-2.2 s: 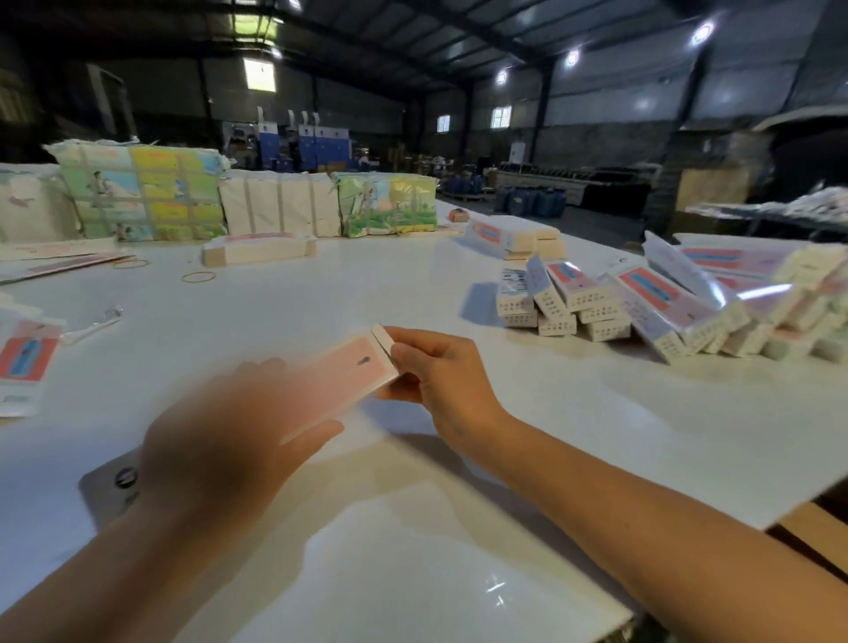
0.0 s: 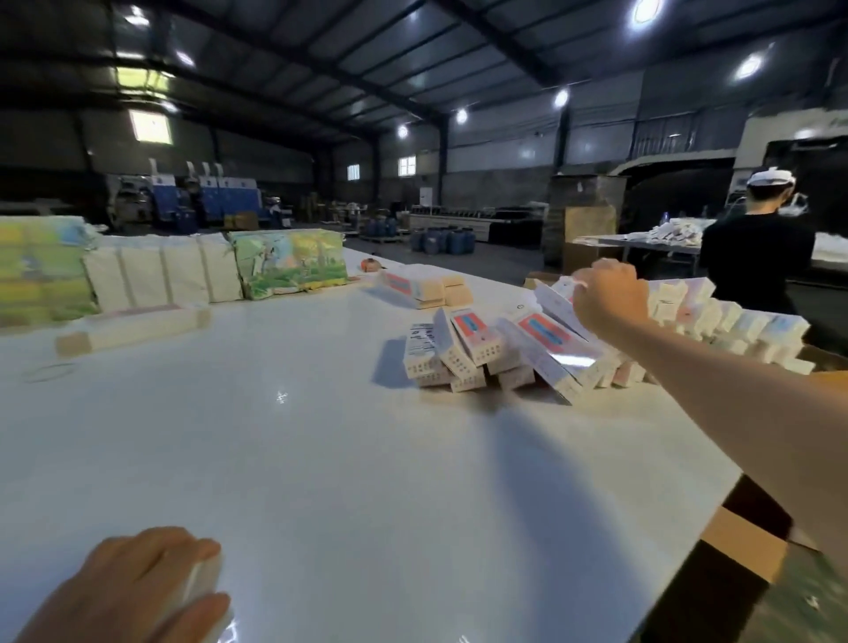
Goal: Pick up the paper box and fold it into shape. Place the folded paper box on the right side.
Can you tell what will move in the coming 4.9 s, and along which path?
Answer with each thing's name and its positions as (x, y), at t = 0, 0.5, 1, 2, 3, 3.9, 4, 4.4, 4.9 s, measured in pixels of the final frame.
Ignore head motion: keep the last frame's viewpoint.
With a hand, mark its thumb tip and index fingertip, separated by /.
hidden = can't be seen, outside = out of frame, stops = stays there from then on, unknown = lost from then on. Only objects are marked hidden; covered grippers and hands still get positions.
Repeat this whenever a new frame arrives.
pink and white paper box: hidden hidden hidden hidden (124, 574) (71, 582) (75, 583) (84, 593) (110, 581)
left hand: (228, 567)/(210, 538) (215, 588)/(216, 540) outside outside outside/(142, 544) (163, 567)/(106, 500) (165, 569)/(107, 497) (183, 577)/(107, 547) (204, 579)/(121, 534)
right hand: (589, 284)/(581, 278) (238, 538)/(223, 541) (263, 525)/(244, 531) (243, 531)/(233, 541) (269, 465)/(255, 483) (260, 480)/(233, 460) (257, 476)/(230, 475) (273, 489)/(261, 524) (269, 483)/(263, 510)

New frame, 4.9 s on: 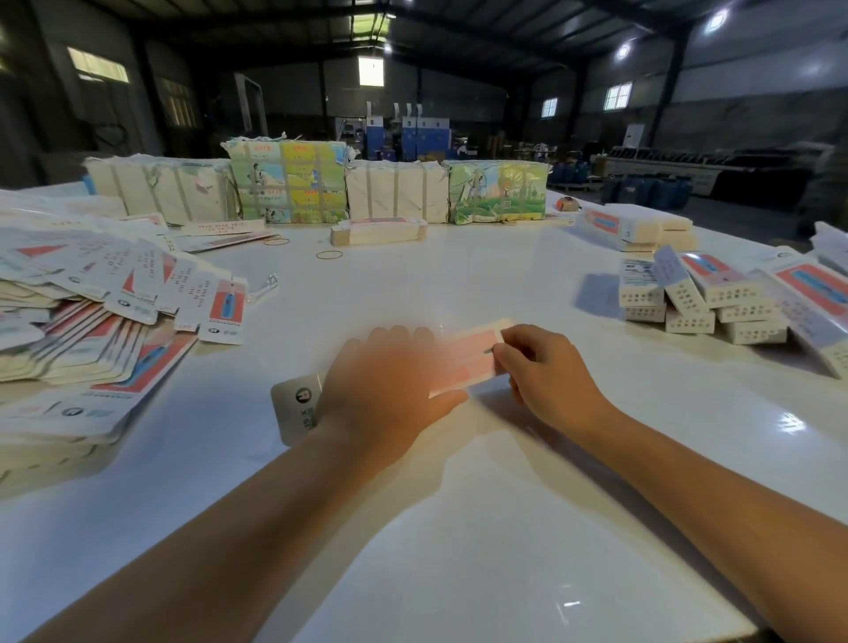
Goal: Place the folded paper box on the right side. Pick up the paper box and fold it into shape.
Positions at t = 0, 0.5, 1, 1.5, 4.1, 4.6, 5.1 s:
left hand: (459, 392)/(408, 347) (469, 382)/(412, 352) (476, 387)/(418, 360) (473, 387)/(417, 353) (461, 411)/(456, 405) (382, 377)/(380, 367) (155, 372)/(156, 374)
right hand: (501, 346)/(495, 364) (503, 321)/(526, 292) (494, 325)/(488, 346) (520, 328)/(499, 293) (536, 297)/(515, 289) (486, 381)/(489, 396) (494, 378)/(492, 397)

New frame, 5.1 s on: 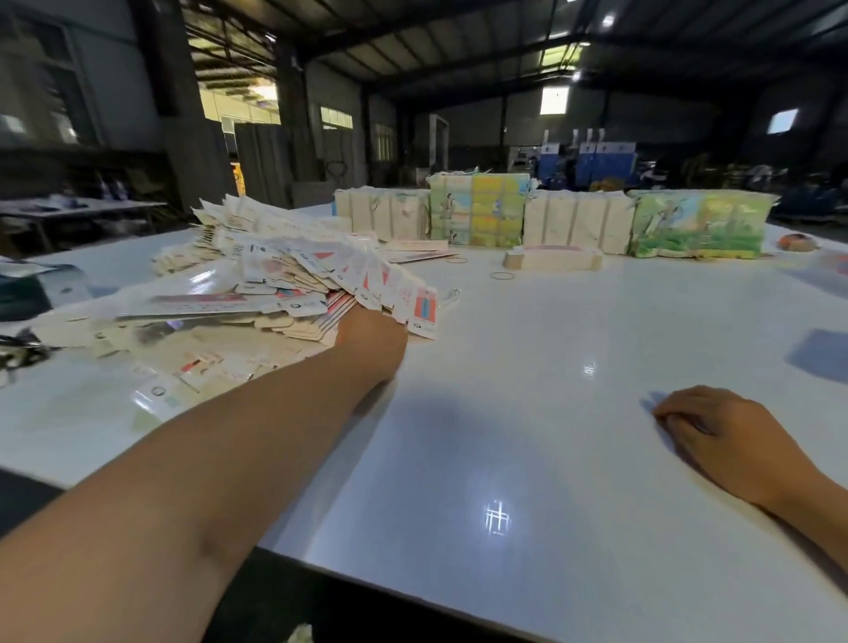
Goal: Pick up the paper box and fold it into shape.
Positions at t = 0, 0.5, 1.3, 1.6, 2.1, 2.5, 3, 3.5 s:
pink and white paper box: hidden hidden (624, 387) (602, 385) (589, 372) (597, 384) (597, 401) (600, 398)
left hand: (378, 350)/(376, 351) (541, 321)/(529, 337) (663, 421)/(620, 358) (673, 422)/(606, 343) (654, 397)/(594, 339) (666, 413)/(610, 356) (676, 437)/(627, 368) (679, 419)/(624, 361)
right hand: (675, 420)/(671, 439) (695, 375)/(682, 401) (742, 390)/(680, 378) (725, 392)/(698, 365) (757, 359)/(742, 347) (715, 371)/(736, 321) (710, 382)/(718, 398) (695, 384)/(684, 378)

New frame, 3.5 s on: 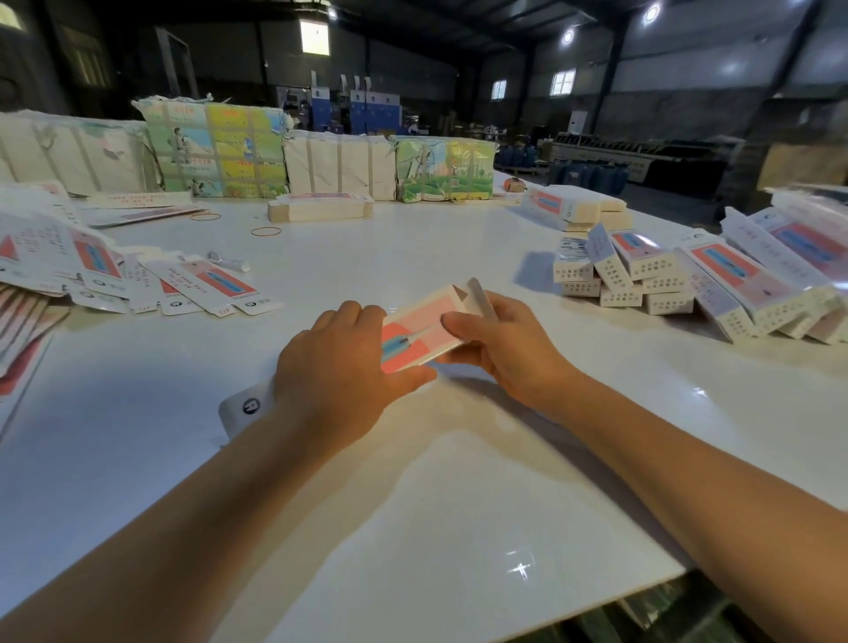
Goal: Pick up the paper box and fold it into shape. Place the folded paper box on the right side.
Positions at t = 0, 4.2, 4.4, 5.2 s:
pink and white paper box: hidden outside outside (429, 352)
left hand: (434, 359)/(383, 311) outside outside (405, 382)/(405, 401)

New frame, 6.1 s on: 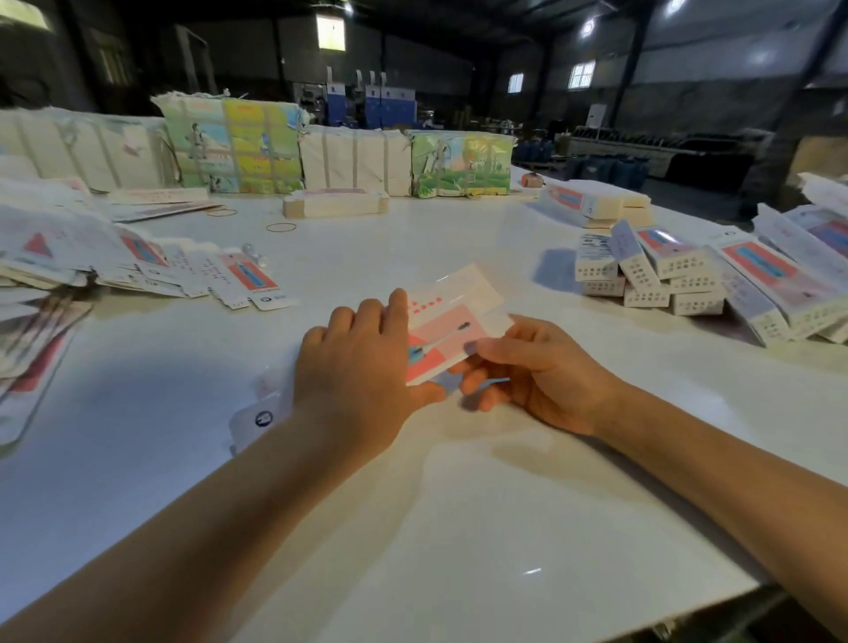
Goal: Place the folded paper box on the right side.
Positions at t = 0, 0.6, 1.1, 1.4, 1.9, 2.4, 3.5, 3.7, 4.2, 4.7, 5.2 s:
pink and white paper box: (384, 358) (366, 367) (368, 373) (371, 389) (368, 372) (374, 382) (378, 379) (379, 378) (368, 372) (464, 237) (783, 254)
left hand: (451, 378)/(403, 274) (455, 369)/(404, 313) (458, 382)/(416, 321) (472, 403)/(431, 338) (463, 374)/(414, 318) (498, 377)/(418, 342) (484, 385)/(433, 312) (476, 385)/(417, 339) (457, 399)/(410, 339) (486, 383)/(475, 351) (487, 387)/(474, 398)
right hand: (475, 348)/(451, 337) (482, 337)/(469, 322) (484, 342)/(465, 337) (483, 357)/(489, 357) (473, 329)/(495, 289) (470, 324)/(462, 339) (510, 311)/(470, 325) (505, 316)/(473, 296) (457, 365)/(478, 258) (518, 313)/(516, 248) (776, 275)/(783, 255)

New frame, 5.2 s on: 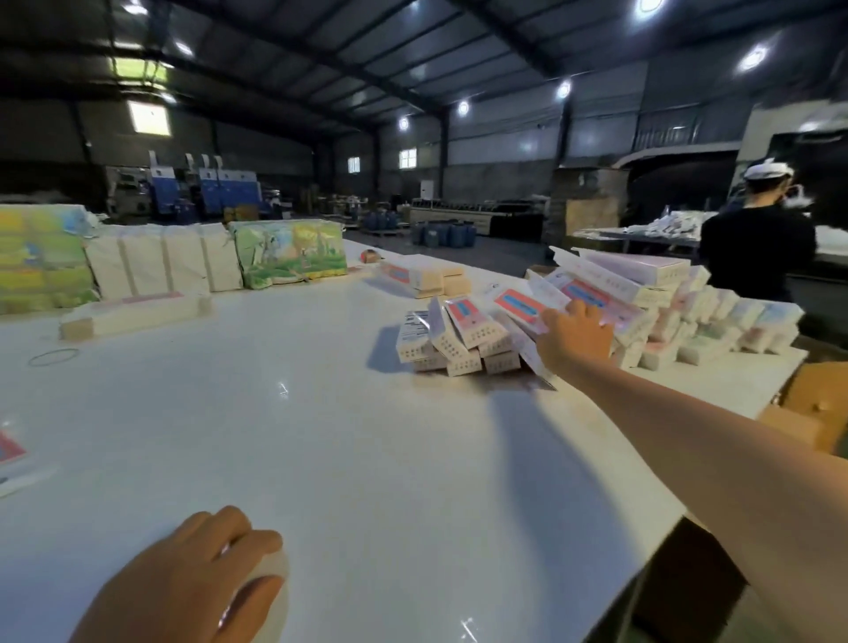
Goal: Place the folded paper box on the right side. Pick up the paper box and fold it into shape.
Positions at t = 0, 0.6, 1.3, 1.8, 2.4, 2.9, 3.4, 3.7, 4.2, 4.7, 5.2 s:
pink and white paper box: (541, 318) hidden hidden hidden (495, 330) stops
pink and white paper box: hidden hidden hidden hidden (190, 543) (111, 567) (39, 564) (38, 568) (79, 579) (87, 599) (83, 578)
left hand: (278, 544)/(278, 550) (266, 555)/(268, 527) outside unknown
right hand: (546, 331)/(548, 313) (282, 512)/(266, 514) (306, 468)/(294, 464) (304, 491)/(271, 512) (324, 408)/(310, 413) (264, 488)/(246, 489) (275, 459)/(265, 448) (282, 449)/(256, 438) (286, 441)/(288, 386) (291, 456)/(285, 470) (283, 428)/(312, 375)

